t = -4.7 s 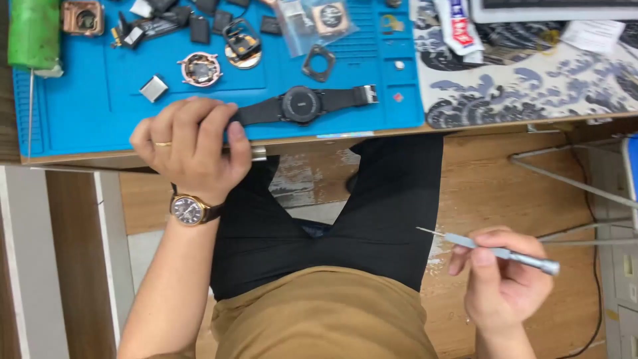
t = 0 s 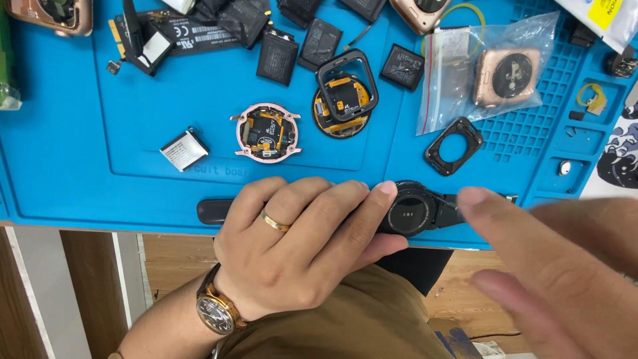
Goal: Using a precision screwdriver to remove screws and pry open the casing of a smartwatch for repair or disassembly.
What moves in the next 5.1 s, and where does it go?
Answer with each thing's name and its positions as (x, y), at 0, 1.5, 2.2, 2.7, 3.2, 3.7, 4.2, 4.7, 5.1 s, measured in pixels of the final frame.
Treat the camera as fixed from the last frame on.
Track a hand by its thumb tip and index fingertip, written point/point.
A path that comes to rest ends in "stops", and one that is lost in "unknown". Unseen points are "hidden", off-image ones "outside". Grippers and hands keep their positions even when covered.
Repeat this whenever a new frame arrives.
black smartwatch with strap: (408, 210) (409, 221) (408, 219) (410, 219) (405, 220) (399, 210) (403, 223) (415, 235) (432, 215)
grey precision screwdriver: (471, 214) (519, 240) (481, 252) (479, 254) (529, 286) (499, 252) (492, 247) (531, 246) (517, 249)
left hand: (410, 242)/(388, 189) (410, 251)/(390, 196) (409, 249)/(390, 194) (412, 251)/(392, 194) (407, 252)/(386, 194) (400, 247)/(382, 184) (402, 264)/(388, 193) (411, 260)/(393, 205) (427, 246)/(407, 187)
right hand: (501, 284)/(475, 204) (482, 270)/(478, 206) (507, 328)/(484, 253) (487, 299)/(499, 235) (494, 294)/(507, 241) (525, 338)/(517, 238) (527, 287)/(519, 236) (545, 265)/(553, 252) (521, 256)/(539, 250)

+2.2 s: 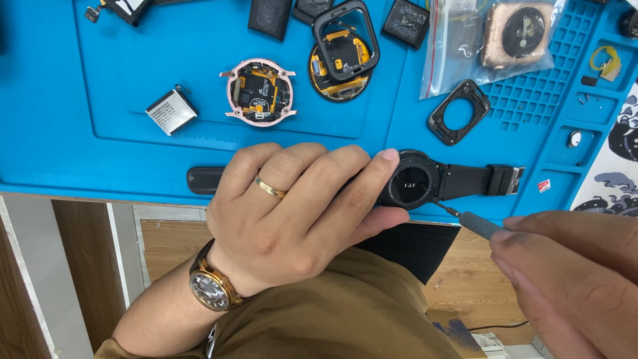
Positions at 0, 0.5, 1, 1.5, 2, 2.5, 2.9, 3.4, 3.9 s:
black smartwatch with strap: (410, 182) (412, 182) (406, 182) (400, 171) (405, 183) (417, 198) (435, 180) (426, 179) (422, 181)
grey precision screwdriver: (484, 227) (483, 228) (534, 263) (503, 229) (496, 223) (537, 223) (521, 226) (502, 230) (505, 231)
left hand: (411, 214)/(391, 156) (414, 216)/(393, 155) (409, 216)/(387, 155) (401, 210)/(382, 145) (403, 226)/(388, 154) (412, 225)/(394, 167) (429, 212)/(409, 150) (423, 211)/(402, 150) (420, 213)/(400, 153)
right hand: (511, 304)/(488, 228) (490, 274)/(504, 208) (497, 271)/(511, 218) (528, 317)/(522, 215) (532, 263)/(525, 211) (551, 242)/(559, 228) (526, 232)/(545, 227) (506, 240)/(528, 233) (514, 234)/(533, 233)

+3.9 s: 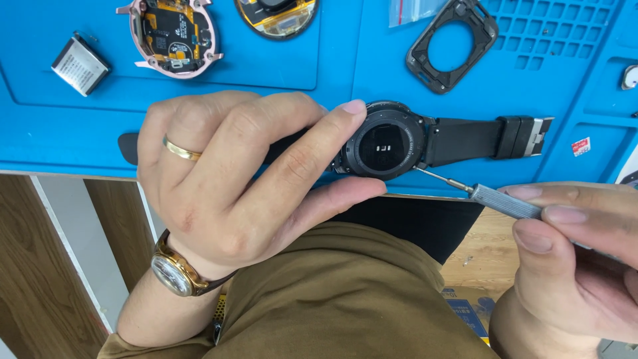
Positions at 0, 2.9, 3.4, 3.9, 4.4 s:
black smartwatch with strap: (384, 144) (285, 190) (355, 178) (300, 163) (313, 149)
grey precision screwdriver: (516, 207) (428, 196) (417, 195) (465, 200) (424, 189)
left hand: (382, 185)/(354, 108) (286, 194)/(262, 157) (377, 194)/(299, 152) (296, 212)/(289, 117) (296, 206)/(304, 107)
right hand: (527, 211)/(554, 211) (441, 228)/(426, 147) (405, 219)/(418, 117) (460, 225)/(451, 134) (467, 279)/(429, 175)

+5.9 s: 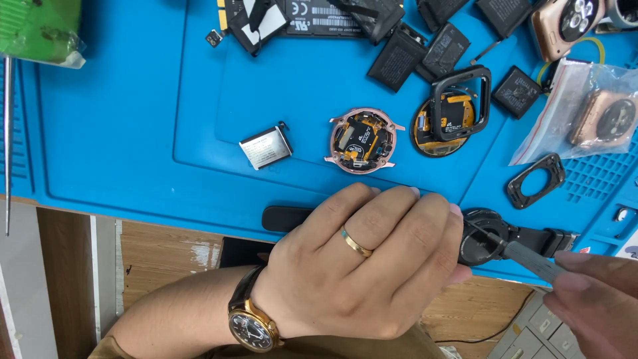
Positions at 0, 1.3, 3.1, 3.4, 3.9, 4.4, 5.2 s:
black smartwatch with strap: (480, 237) (484, 249) (531, 280) (520, 261) (551, 283) (545, 285) (525, 250)
grey precision screwdriver: (536, 263) (522, 261) outside outside outside hidden hidden
metal tweezers: hidden hidden hidden hidden outside outside (538, 225)
left hand: (477, 279)/(457, 218) (486, 283)/(458, 230) (516, 303)/(514, 264) (511, 280)/(508, 251) (530, 308)/(539, 263) (535, 310)/(527, 252) (523, 281)/(500, 225)
right hand: (559, 307)/(568, 253) (543, 339)/(552, 245) outside outside outside outside (589, 238)/(553, 204)

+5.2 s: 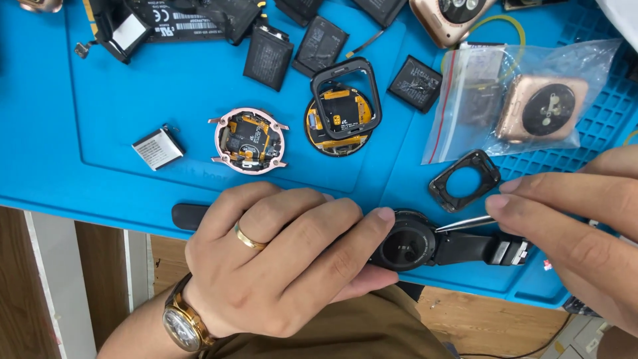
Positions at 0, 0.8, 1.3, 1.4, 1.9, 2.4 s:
left hand: (398, 276)/(383, 216) (404, 275)/(390, 206) (417, 279)/(394, 208) stops
right hand: (537, 237)/(487, 198) (529, 216)/(483, 202) (541, 227)/(482, 207) (535, 235)/(480, 209) (535, 241)/(486, 206) (535, 245)/(484, 209)

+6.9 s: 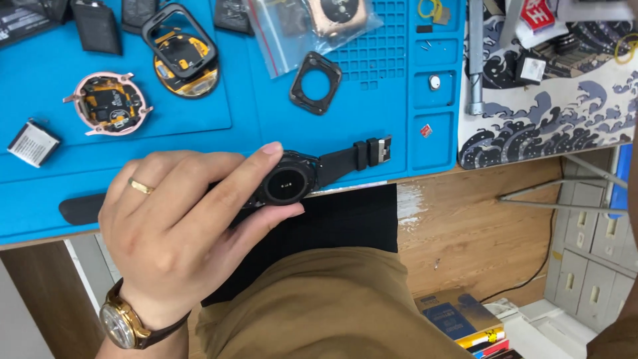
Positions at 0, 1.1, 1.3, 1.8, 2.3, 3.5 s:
black smartwatch with strap: (286, 182) (279, 197) (259, 191) (240, 182) (246, 191) (249, 194)
light blue pry tool: hidden (465, 79) (391, 168) (378, 196) (399, 226) (408, 235)
left hand: (298, 201)/(269, 149) (284, 213)/(269, 169) (242, 202)/(251, 171) (236, 188)/(235, 196) (243, 201)/(237, 214) (244, 208)/(246, 204)

